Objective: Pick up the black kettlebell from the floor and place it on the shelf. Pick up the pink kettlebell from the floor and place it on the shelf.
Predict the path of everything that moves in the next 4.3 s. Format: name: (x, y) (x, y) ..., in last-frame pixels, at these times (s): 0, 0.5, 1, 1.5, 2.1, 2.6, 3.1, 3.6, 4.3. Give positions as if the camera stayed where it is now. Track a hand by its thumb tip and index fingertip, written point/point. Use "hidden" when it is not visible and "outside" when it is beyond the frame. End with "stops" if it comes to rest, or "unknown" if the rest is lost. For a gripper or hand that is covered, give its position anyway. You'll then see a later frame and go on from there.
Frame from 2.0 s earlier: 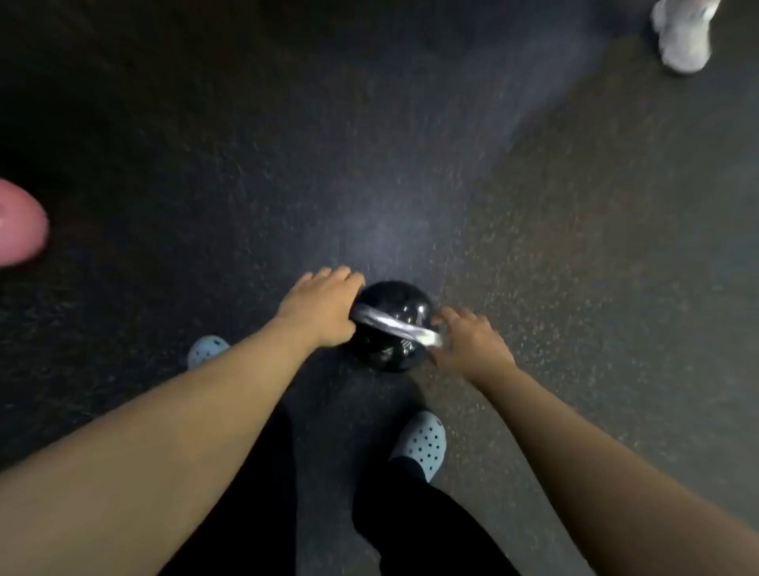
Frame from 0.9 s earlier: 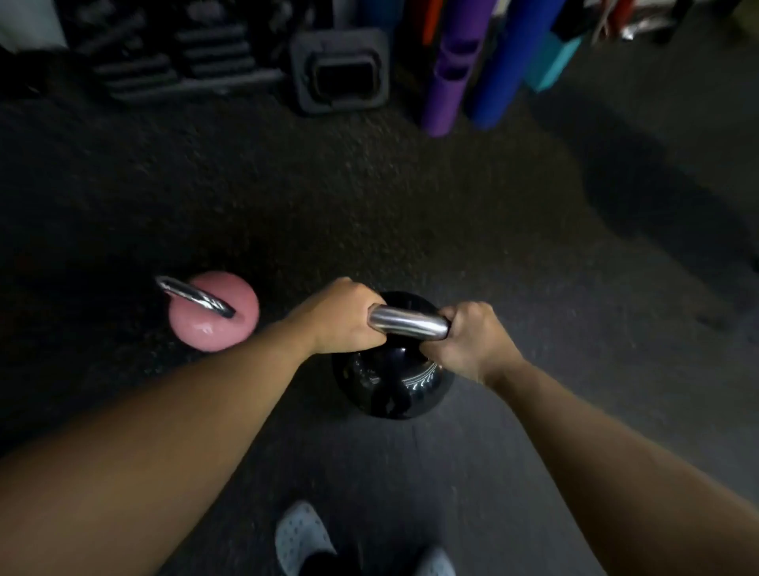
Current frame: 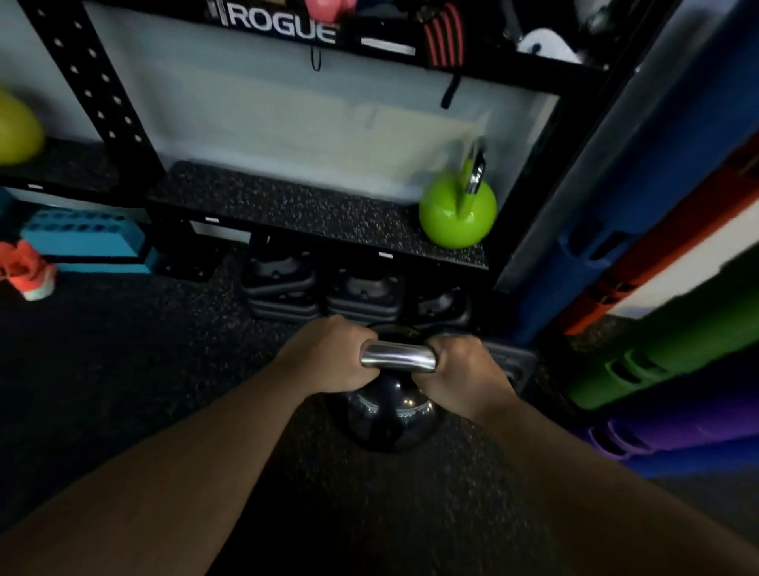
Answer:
black kettlebell: (390, 392) (375, 232) (378, 191) (378, 190) (374, 182) stops
pink kettlebell: outside outside outside outside outside outside outside outside (134, 281)
left hand: (371, 366)/(358, 368) (368, 198)/(372, 189) (371, 159)/(376, 152) (371, 156)/(370, 141) (196, 281)/(188, 261) outside outside outside (85, 257)/(77, 258)
right hand: (418, 373)/(424, 375) (400, 199)/(399, 191) (397, 160)/(399, 159) (395, 153)/(398, 145) (236, 245)/(219, 229) outside outside outside (134, 244)/(143, 243)

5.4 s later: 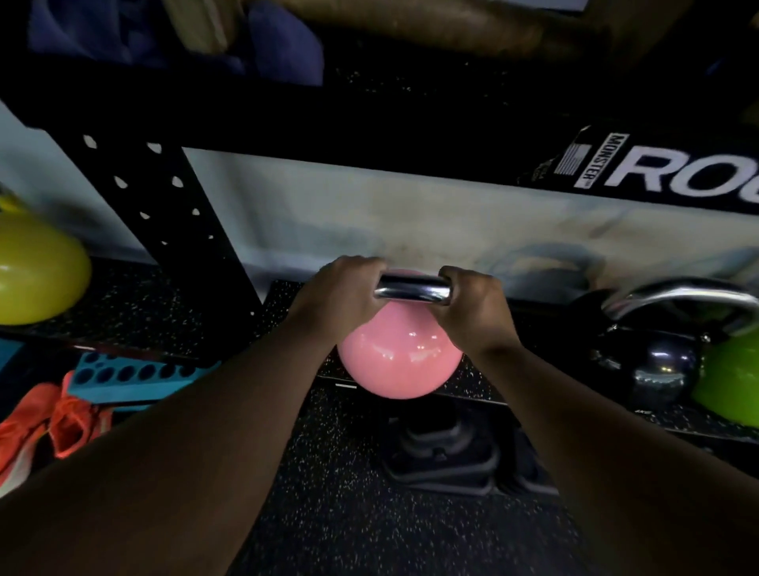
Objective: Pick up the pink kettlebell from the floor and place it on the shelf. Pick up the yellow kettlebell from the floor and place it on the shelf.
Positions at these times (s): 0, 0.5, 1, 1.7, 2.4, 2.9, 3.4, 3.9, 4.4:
pink kettlebell: (401, 338) (402, 324) (396, 306) stops
left hand: (384, 293)/(380, 288) (384, 263)/(385, 257) (296, 329)/(281, 277) outside unknown
right hand: (441, 301)/(435, 296) (442, 266)/(434, 265) (346, 305)/(327, 244) outside unknown

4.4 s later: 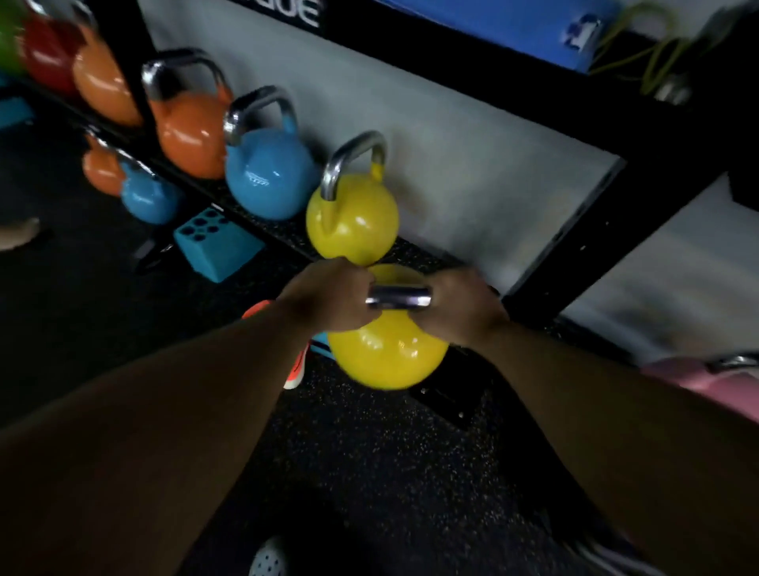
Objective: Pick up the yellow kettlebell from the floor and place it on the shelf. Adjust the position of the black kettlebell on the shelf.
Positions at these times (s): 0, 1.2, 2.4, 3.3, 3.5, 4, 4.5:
yellow kettlebell: (389, 330) (447, 263) (449, 269) stops
left hand: (375, 308)/(362, 297) (453, 211)/(450, 202) (618, 373)/(624, 353) outside outside outside outside
right hand: (411, 308)/(419, 299) (490, 221)/(487, 220) (707, 396)/(689, 363) outside outside outside outside

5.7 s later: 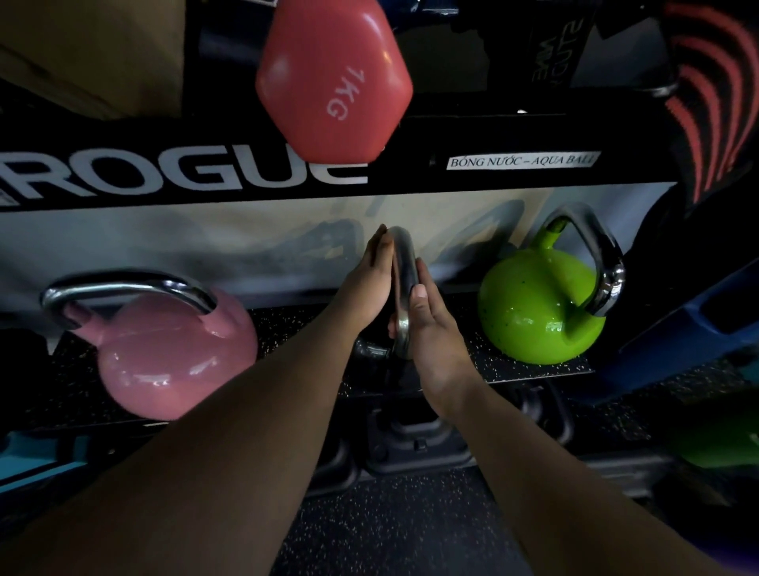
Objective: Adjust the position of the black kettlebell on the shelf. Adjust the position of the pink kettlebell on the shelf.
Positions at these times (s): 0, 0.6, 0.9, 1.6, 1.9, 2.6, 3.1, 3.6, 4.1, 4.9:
pink kettlebell: (172, 348) (172, 348) (172, 348) (169, 354) (149, 345) (140, 352) (143, 357) (149, 357) (151, 354) (142, 342)
left hand: (387, 235)/(384, 224) (389, 237)/(388, 232) (329, 260)/(329, 240) (55, 277)/(82, 306) (76, 234)/(118, 262) (79, 240)/(119, 239) (70, 243)/(108, 231) (70, 241)/(112, 231) (69, 245)/(104, 235) outside
right hand: (418, 285)/(418, 258) (414, 285)/(414, 257) (394, 269)/(412, 225) (102, 285)/(153, 267) (72, 291)/(106, 285) (44, 278)/(83, 254) (64, 283)/(91, 258) (72, 287)/(97, 263) (68, 283)/(96, 258) outside

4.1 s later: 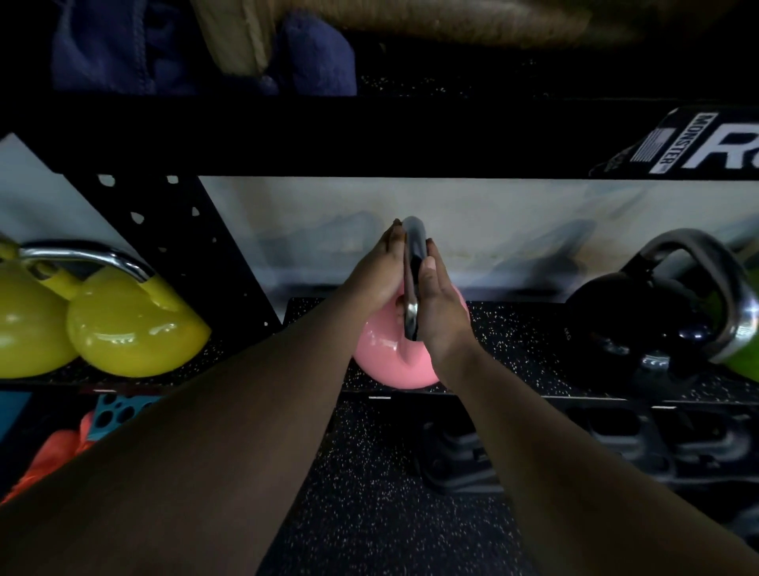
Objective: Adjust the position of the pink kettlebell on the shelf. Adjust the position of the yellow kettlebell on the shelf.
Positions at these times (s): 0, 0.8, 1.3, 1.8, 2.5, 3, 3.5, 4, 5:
yellow kettlebell: (133, 319) (133, 319) (131, 315) (160, 318) (161, 328) (154, 327) (160, 327) (154, 327) (152, 323)
left hand: (399, 224)/(399, 219) (278, 289)/(288, 275) (3, 270)/(13, 264) (39, 243)/(31, 241) (64, 226)/(92, 219) (65, 223)/(111, 227) (68, 223)/(116, 226) (61, 221)/(110, 225) (59, 223)/(82, 212)
right hand: (431, 256)/(429, 237) (311, 288)/(319, 262) (55, 278)/(64, 269) (58, 253)/(108, 242) (55, 255)/(76, 246) (30, 257)/(71, 239) (49, 255)/(81, 237) (42, 254)/(73, 234) (47, 251)/(79, 235)

